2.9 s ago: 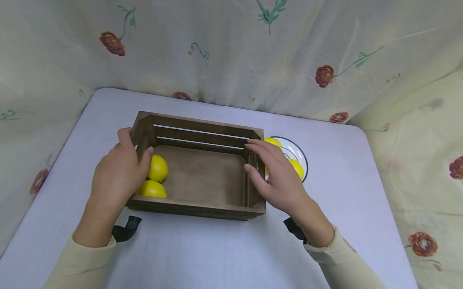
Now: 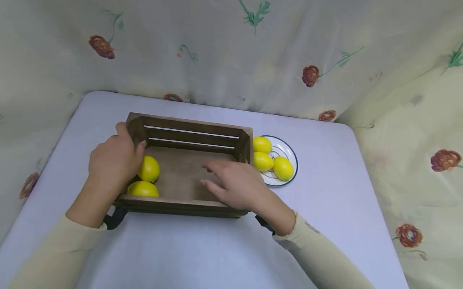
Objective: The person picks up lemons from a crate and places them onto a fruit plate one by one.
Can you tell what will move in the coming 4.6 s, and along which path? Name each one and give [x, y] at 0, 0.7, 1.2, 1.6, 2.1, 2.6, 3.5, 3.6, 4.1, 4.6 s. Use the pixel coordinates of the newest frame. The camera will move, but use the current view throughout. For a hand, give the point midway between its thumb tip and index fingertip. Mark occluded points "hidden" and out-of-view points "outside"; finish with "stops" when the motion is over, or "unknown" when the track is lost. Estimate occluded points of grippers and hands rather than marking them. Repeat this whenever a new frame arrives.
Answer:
yellow lemon: [149, 169] [149, 169] [149, 169] [149, 171] [156, 176] [158, 175] [161, 171] stops
right hand: [211, 173] [186, 156] [161, 168] [163, 169] [167, 173] [167, 172] [176, 169] stops

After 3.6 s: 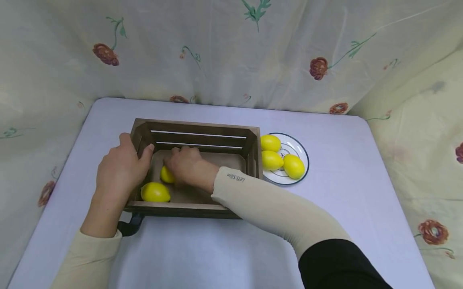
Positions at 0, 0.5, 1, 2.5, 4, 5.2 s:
right hand: [184, 171] [185, 169] [186, 172] [181, 174] [179, 176] [177, 176]

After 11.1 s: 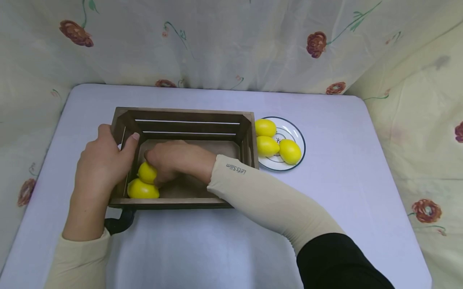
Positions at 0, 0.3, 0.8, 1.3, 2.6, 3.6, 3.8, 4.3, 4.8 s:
yellow lemon: [148, 173] [147, 172] [147, 171] [147, 165] [164, 144] [291, 120] [292, 125] [290, 131] [288, 134]
right hand: [166, 172] [165, 172] [165, 173] [164, 167] [179, 149] [290, 121] [292, 124] [290, 131] [289, 132]

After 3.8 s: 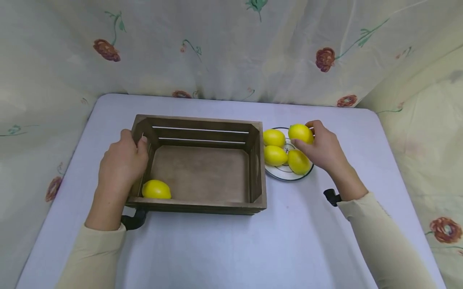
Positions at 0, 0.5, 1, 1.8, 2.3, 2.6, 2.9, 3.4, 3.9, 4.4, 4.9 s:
yellow lemon: [301, 135] [298, 141] [297, 143] stops
yellow lemon: [156, 190] [156, 190] [156, 190] [156, 190] [156, 190] [156, 190] [156, 190] [154, 190] [157, 190] [160, 188] [165, 176]
right hand: [301, 134] [299, 140] [298, 141] [238, 101] [183, 146] [168, 173] [169, 185] [171, 187] [173, 184] [173, 183] [175, 177]

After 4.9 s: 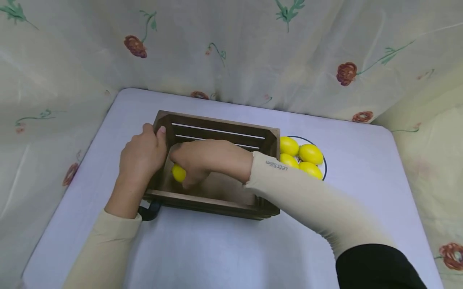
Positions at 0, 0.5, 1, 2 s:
yellow lemon: [182, 173] [234, 167] [305, 163] [299, 174]
right hand: [192, 174] [241, 167] [306, 162] [300, 172]

